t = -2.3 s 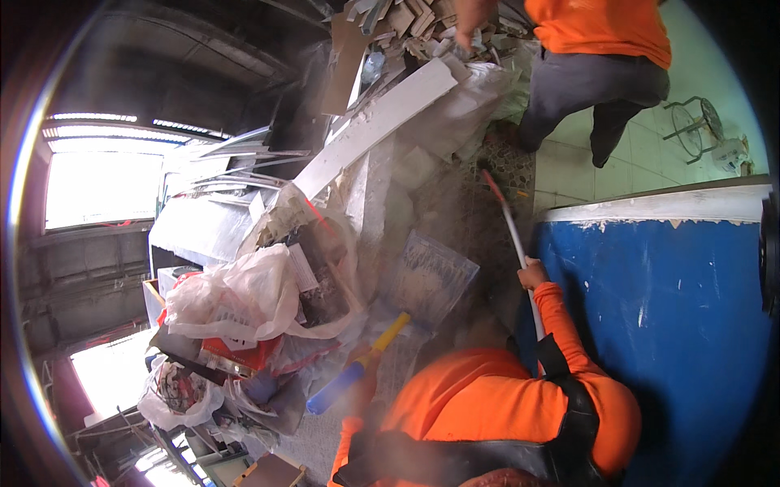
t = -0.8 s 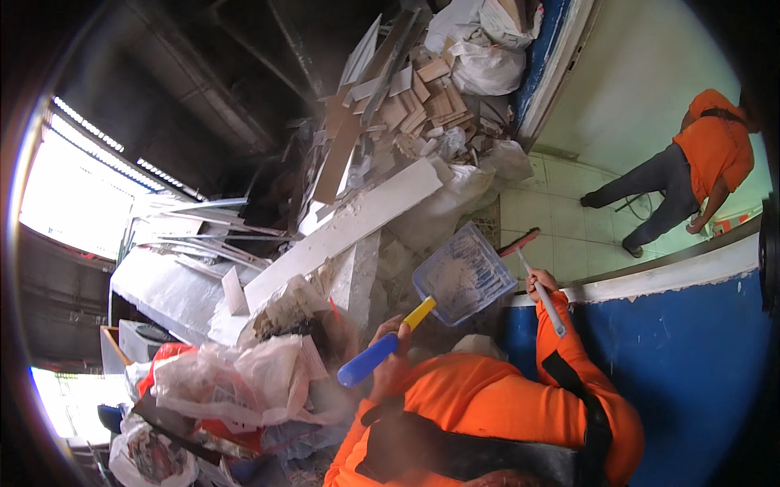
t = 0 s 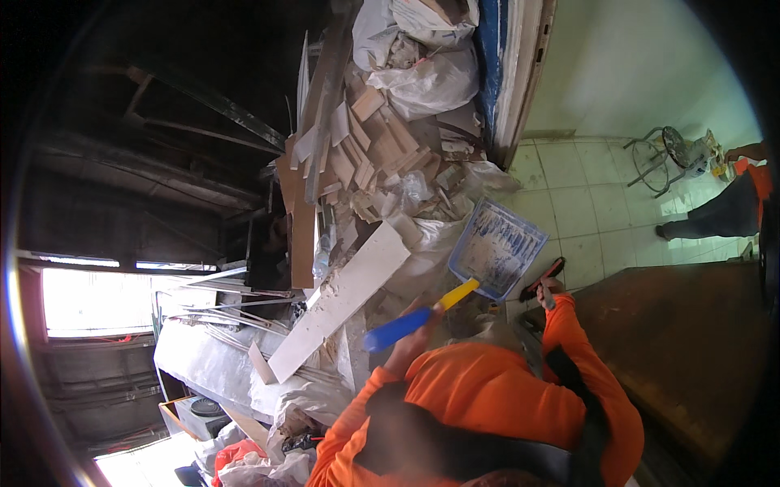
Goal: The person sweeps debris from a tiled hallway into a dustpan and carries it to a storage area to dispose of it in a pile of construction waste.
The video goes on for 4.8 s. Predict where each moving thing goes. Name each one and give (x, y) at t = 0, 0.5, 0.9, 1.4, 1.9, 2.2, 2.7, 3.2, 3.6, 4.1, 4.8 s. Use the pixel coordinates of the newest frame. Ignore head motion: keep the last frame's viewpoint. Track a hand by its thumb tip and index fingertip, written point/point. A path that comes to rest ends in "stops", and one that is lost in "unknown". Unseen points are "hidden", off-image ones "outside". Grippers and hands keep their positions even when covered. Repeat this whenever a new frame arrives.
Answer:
blue dustpan with yellow and blue handle: (494, 253) (568, 214) (599, 219) (591, 211) (589, 208) (590, 206) (596, 207) (602, 221) (601, 224) (596, 227) (613, 221)
red broom with white handle: (544, 287) (548, 276) (570, 234) (567, 240) (567, 236) (567, 232) (569, 233) (570, 242) (568, 241) (565, 249) (580, 238)
flat brown tile offcut: hidden hidden hidden (443, 178) (443, 180) (448, 174) (463, 133) (478, 119) (477, 96) (453, 74) hidden
left hand: (440, 309)/(438, 308) (557, 244)/(557, 242) (553, 220)/(556, 206) (454, 192)/(442, 184) (453, 193)/(444, 188) (446, 177)/(448, 177) (455, 135)/(462, 134) (478, 124)/(474, 122) (481, 99)/(483, 101) (474, 76)/(476, 70) (456, 55)/(451, 52)
right hand: (541, 277)/(540, 284) (562, 247)/(550, 248) (593, 238)/(587, 240) (601, 240)/(594, 245) (600, 231)/(592, 239) (600, 230)/(593, 238) (597, 229)/(596, 233) (602, 242)/(596, 245) (599, 244)/(597, 248) (595, 247)/(592, 252) (609, 244)/(606, 248)

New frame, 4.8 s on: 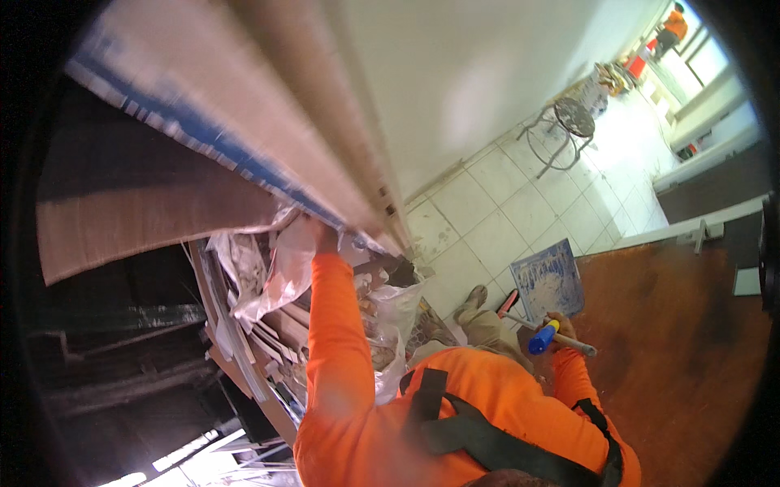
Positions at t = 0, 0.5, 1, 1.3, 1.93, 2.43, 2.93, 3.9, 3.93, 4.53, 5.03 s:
blue dustpan with yellow and blue handle: (548, 286) (597, 216) (636, 181) (662, 167) (687, 133) (697, 115) (690, 82) (680, 71) (680, 71) (683, 64) (679, 63)
red broom with white handle: (522, 321) (571, 244) (612, 196) (640, 172) (662, 145) (679, 123) (683, 120) (691, 95) (690, 95) (691, 87) (688, 84)
left hand: (312, 196)/(305, 190) (308, 239)/(294, 237) (423, 233)/(411, 233) (545, 129)/(538, 119) (672, 115)/(673, 113) (687, 101)/(687, 99) (680, 79)/(680, 76) (674, 66)/(673, 64) stops
right hand: (552, 313)/(550, 317) (591, 250)/(589, 257) (624, 195)/(623, 200) (651, 171)/(648, 170) (664, 141)/(662, 142) (683, 124)/(680, 126) (683, 121)/(683, 123) (691, 96)/(691, 97) (691, 96)/(691, 97) (691, 88)/(691, 90) (690, 86)/(689, 88)

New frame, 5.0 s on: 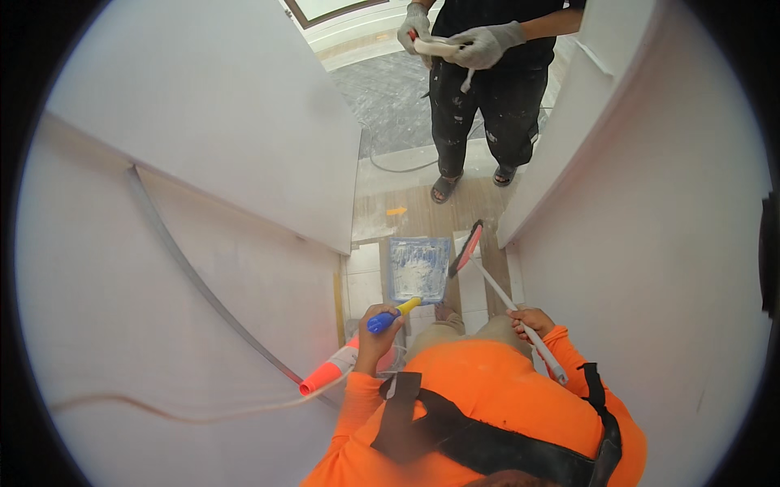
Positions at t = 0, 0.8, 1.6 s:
blue dustpan with yellow and blue handle: (418, 273) (365, 166) (384, 66)
red broom with white handle: (498, 290) (449, 205) (443, 97)
left hand: (401, 320)/(393, 313) (343, 209)/(337, 209) (348, 86)/(344, 84)
right hand: (510, 310)/(509, 312) (469, 225)/(470, 227) (440, 104)/(441, 108)

